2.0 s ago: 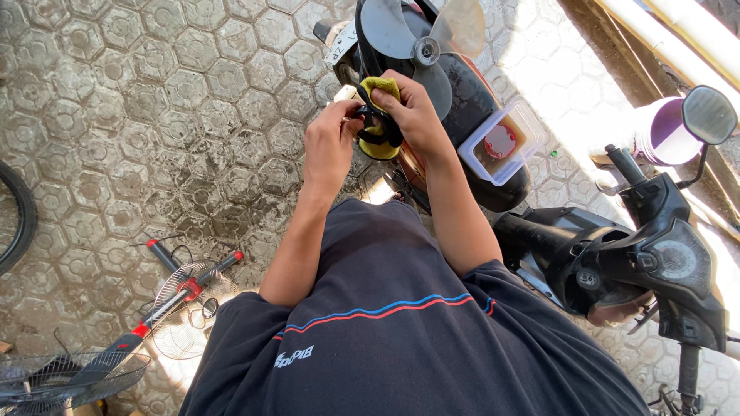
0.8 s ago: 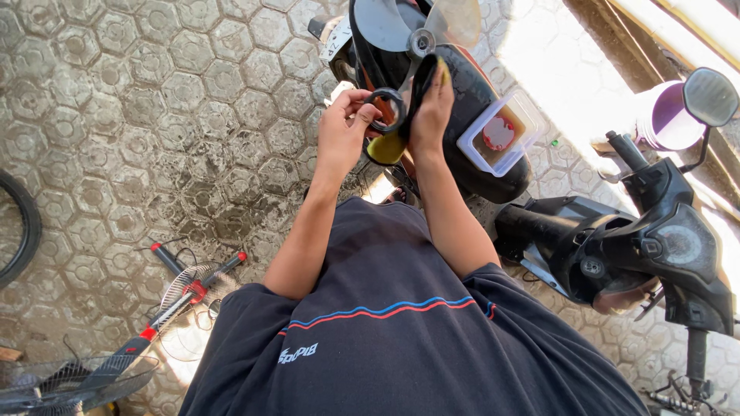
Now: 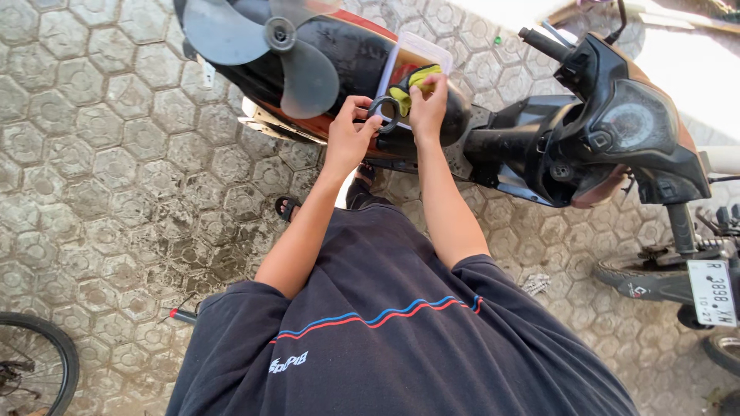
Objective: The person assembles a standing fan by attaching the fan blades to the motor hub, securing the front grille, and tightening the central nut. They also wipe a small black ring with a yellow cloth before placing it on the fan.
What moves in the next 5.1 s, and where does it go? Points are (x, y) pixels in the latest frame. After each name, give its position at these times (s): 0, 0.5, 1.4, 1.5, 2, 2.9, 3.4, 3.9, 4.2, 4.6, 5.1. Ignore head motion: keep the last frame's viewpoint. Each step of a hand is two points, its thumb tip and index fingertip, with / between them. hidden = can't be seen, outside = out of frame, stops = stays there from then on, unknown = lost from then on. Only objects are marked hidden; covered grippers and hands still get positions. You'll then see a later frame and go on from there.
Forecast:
black plastic ring nut: (383, 114) (347, 95) (51, 323) (31, 393) outside outside outside outside outside outside outside
left hand: (378, 118)/(372, 105) (339, 97)/(333, 87) (52, 328)/(39, 314) (36, 397)/(22, 388) outside outside outside outside outside outside/(168, 414) outside
right hand: (414, 86)/(427, 80) (377, 83)/(372, 73) (79, 335)/(10, 332) (59, 398)/outside outside outside outside outside outside outside outside

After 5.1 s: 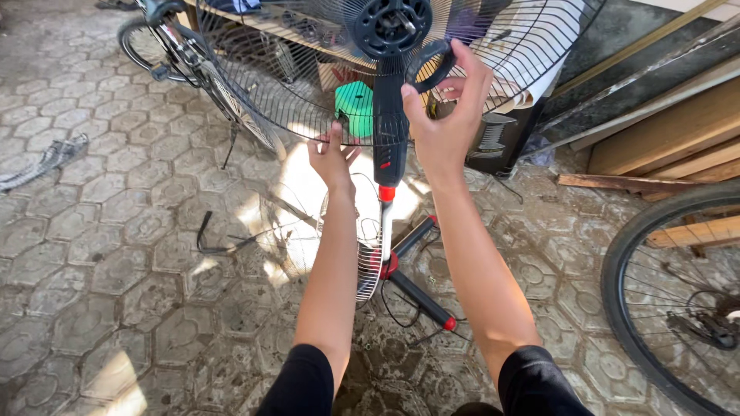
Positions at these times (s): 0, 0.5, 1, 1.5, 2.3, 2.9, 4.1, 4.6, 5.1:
black plastic ring nut: (430, 66) (411, 18) outside (390, 2) (397, 7) (390, 4) (399, 6) outside outside
black wire rear fan grille: (391, 25) (407, 10) outside outside (391, 1) (386, 3) outside outside outside
left hand: (334, 125)/(329, 137) (324, 122)/(331, 124) (319, 115)/(323, 116) (293, 112)/(284, 104) (289, 110)/(279, 103) (294, 113)/(281, 108) outside outside outside
right hand: (407, 94)/(454, 47) (389, 46)/outside (375, 29)/outside (372, 33)/outside (382, 34)/outside (369, 33)/outside (382, 30)/outside (386, 26)/outside (385, 31)/outside

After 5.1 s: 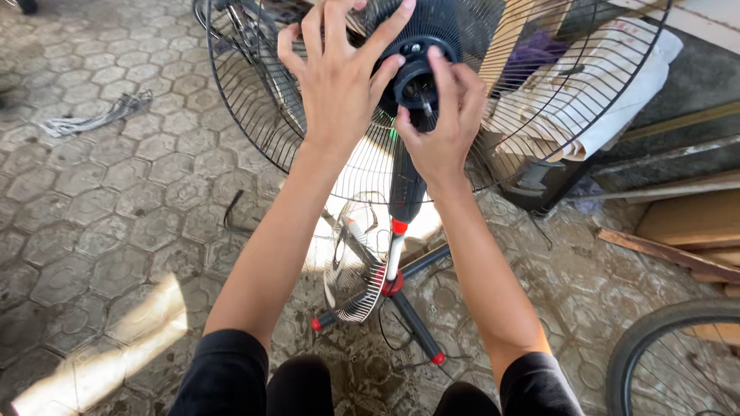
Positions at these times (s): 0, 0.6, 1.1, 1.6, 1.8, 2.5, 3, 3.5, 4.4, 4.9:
black plastic ring nut: (417, 87) (421, 82) (461, 105) (686, 73) (664, 77) (681, 49) (674, 38) (481, 125) (432, 126) (431, 126)
left hand: (393, 57)/(401, 11) (395, 55)/(403, 9) (402, 63)/(413, 11) (397, 66)/(410, 20) (380, 64)/(402, 16) (389, 80)/(391, 29) (421, 84)/(418, 29) (403, 66)/(419, 22) (409, 92)/(384, 47) (382, 70)/(343, 39)
right hand: (404, 110)/(437, 57) (398, 101)/(441, 59) (430, 127)/(487, 72) (661, 87)/(684, 51) (644, 73)/(693, 50) (661, 31)/(724, 22) (648, 48)/(693, 15) (452, 150)/(488, 88) (418, 102)/(418, 97) (416, 103)/(415, 98)

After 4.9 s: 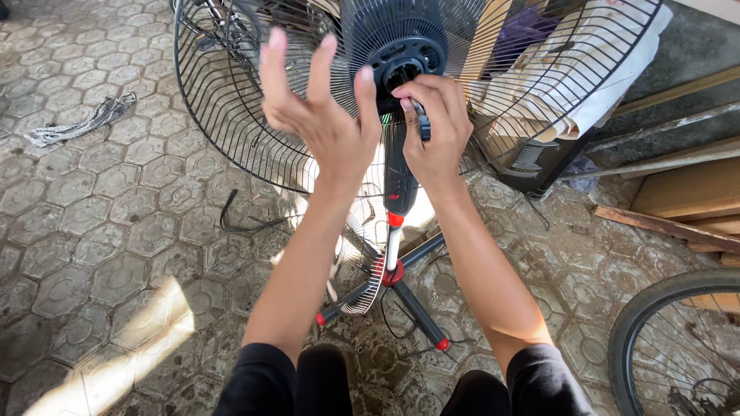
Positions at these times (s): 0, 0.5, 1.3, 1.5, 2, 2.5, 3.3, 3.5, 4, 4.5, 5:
black plastic ring nut: (421, 119) (419, 114) (430, 110) (425, 105) (422, 100) (422, 102) (450, 122) (466, 133) (428, 122) (408, 90) (392, 82)
right hand: (405, 96)/(404, 91) (405, 93)/(411, 78) (404, 91)/(428, 65) (400, 91)/(431, 52) (399, 83)/(419, 48) (401, 85)/(420, 50) (424, 113)/(452, 84) (461, 129)/(483, 101) (390, 141)/(444, 96) (383, 109)/(427, 66) (381, 95)/(403, 54)

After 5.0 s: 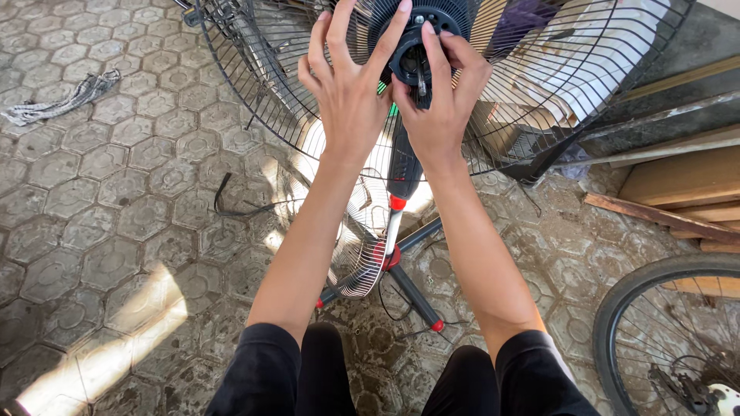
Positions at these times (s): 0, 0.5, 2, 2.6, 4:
black plastic ring nut: (414, 61) (421, 59) (428, 56) (422, 57) (429, 59)
left hand: (391, 71)/(404, 16) (389, 72)/(409, 20) (401, 71)/(414, 24) stops
right hand: (399, 74)/(429, 31) (411, 77)/(411, 29) (412, 79)/(451, 28) (410, 78)/(440, 25) (408, 81)/(454, 37)

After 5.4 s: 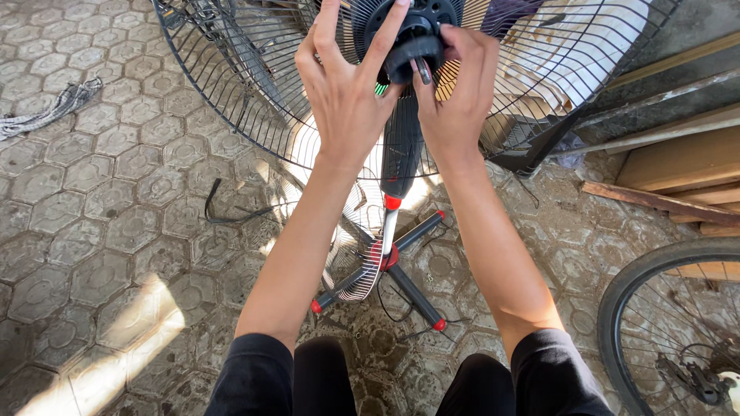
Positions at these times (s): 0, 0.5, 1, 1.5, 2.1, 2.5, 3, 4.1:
left hand: (393, 69)/(400, 16) (392, 75)/(399, 23) (407, 88)/(395, 29) (411, 93)/(395, 24) (405, 83)/(390, 31) (399, 73)/(386, 30) (400, 71)/(391, 32) (400, 70)/(395, 34)
right hand: (419, 62)/(445, 33) (425, 57)/(424, 25) (421, 37)/(424, 22) (427, 37)/(425, 24) (429, 34)/(432, 25) (432, 34)/(436, 26) (433, 38)/(434, 24) (433, 44)/(435, 36)

